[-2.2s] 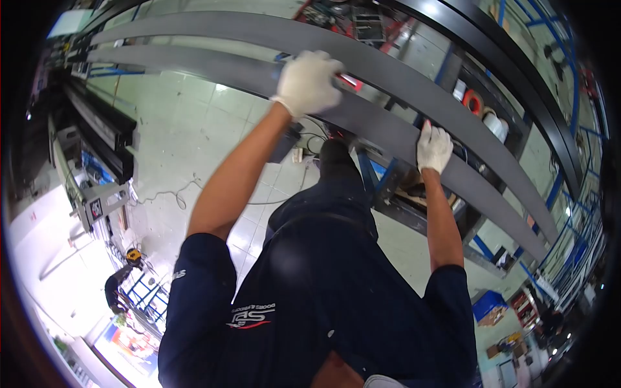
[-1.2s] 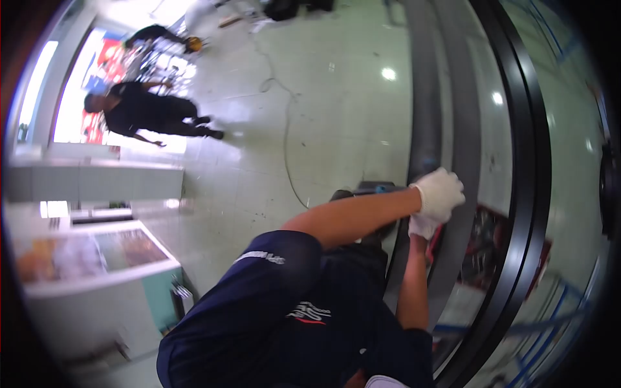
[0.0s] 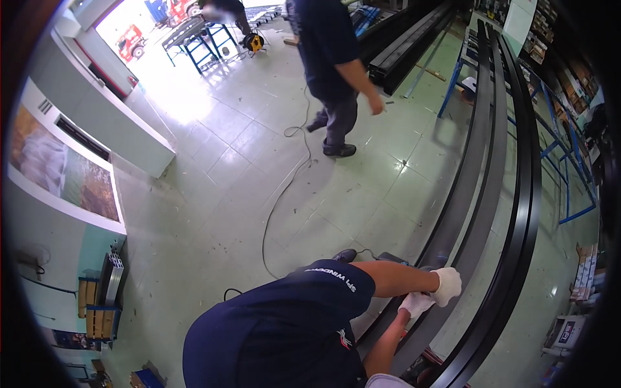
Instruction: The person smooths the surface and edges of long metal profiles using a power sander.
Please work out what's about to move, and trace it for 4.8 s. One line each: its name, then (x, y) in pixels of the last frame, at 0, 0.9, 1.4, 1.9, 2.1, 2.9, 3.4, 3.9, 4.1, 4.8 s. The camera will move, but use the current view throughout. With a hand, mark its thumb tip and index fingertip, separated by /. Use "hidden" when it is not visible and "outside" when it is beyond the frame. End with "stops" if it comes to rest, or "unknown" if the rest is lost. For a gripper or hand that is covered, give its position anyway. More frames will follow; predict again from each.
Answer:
teal and gray corded power sander: (417, 265) (363, 358) (417, 296) (436, 267) (431, 278) (377, 354) (420, 293) (453, 213) (454, 223) (426, 291)
left hand: (439, 300)/(444, 294) outside/(372, 384) (444, 314)/(446, 310) (414, 287)/(421, 267) (407, 294)/(413, 274) (353, 366)/(373, 353) (407, 305)/(416, 289) (446, 225)/(445, 211) (448, 231)/(448, 217) (399, 281)/(410, 271)
right hand: (417, 282)/(428, 287) (373, 386)/(378, 381) (445, 316)/(446, 312) (457, 249)/(459, 256) (455, 260)/(456, 265) (399, 346)/(402, 346) (428, 275)/(431, 282) (468, 192)/(468, 208) (474, 206)/(472, 220) (459, 285)/(449, 297)

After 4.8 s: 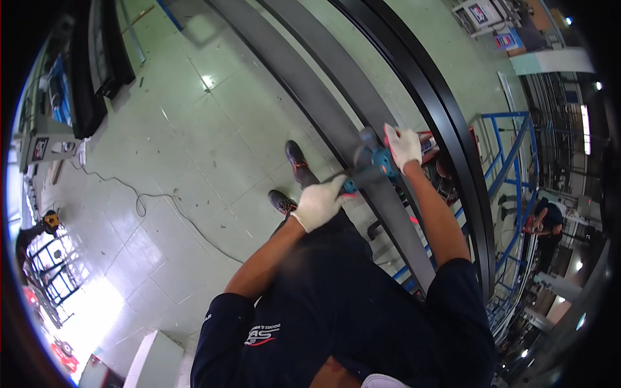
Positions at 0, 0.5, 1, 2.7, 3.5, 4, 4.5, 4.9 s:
teal and gray corded power sander: (373, 167) (289, 57) (317, 96) (271, 54) (404, 229) (347, 149) (293, 89) (358, 185)
left hand: (351, 197)/(344, 177) (270, 74)/(263, 57) (304, 118)/(287, 109) (269, 69)/(256, 52) (385, 248)/(389, 226) (322, 172)/(320, 150) (272, 117)/(264, 101) (337, 213)/(333, 193)
right hand: (386, 125)/(389, 137) (280, 18)/(292, 28) (314, 72)/(324, 77) (284, 15)/(280, 17) (428, 215)/(426, 211) (376, 123)/(376, 120) (307, 55)/(307, 55) (387, 157)/(387, 154)

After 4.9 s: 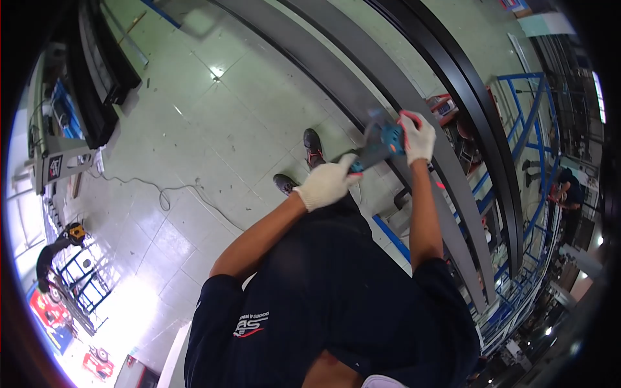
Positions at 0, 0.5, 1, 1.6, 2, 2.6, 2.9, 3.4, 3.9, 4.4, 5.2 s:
teal and gray corded power sander: (377, 146) (394, 165) (293, 63) (411, 172) (407, 162) (316, 61) (386, 134) (431, 203) (367, 108) (322, 71) (364, 149)
left hand: (358, 177)/(352, 157) (357, 181)/(360, 166) (261, 94)/(256, 85) (378, 198)/(379, 185) (365, 174)/(368, 161) (289, 101)/(287, 73) (349, 178)/(352, 149) (381, 210)/(391, 201) (292, 149)/(296, 138) (259, 134)/(260, 121) (294, 199)/(298, 186)
right hand: (404, 116)/(403, 114) (429, 145)/(429, 142) (321, 25)/(322, 25) (443, 154)/(442, 156) (443, 146)/(442, 148) (339, 18)/(338, 22) (412, 100)/(410, 102) (467, 197)/(465, 199) (407, 70)/(409, 76) (321, 33)/(332, 44) (385, 100)/(386, 113)

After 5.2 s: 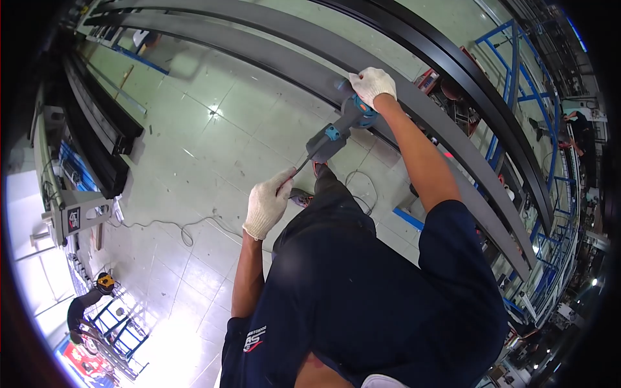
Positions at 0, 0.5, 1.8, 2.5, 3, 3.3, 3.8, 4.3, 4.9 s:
teal and gray corded power sander: (344, 122) (377, 140) (388, 122) (267, 56) (235, 45) (270, 56) (382, 117) (411, 143) (251, 63)
left hand: (289, 182)/(292, 170) (318, 194)/(321, 182) (282, 103)/(278, 97) (251, 80)/(249, 58) (206, 70)/(217, 50) (234, 78)/(249, 58) (346, 133)/(363, 110) (374, 147)/(365, 139) (220, 85)/(212, 85)
right hand: (352, 75)/(360, 87) (390, 96)/(395, 107) (411, 84)/(413, 96) (277, 15)/(282, 24) (247, 23)/(258, 22) (285, 39)/(299, 37) (406, 107)/(415, 110) (441, 143)/(448, 143) (263, 48)/(288, 43)

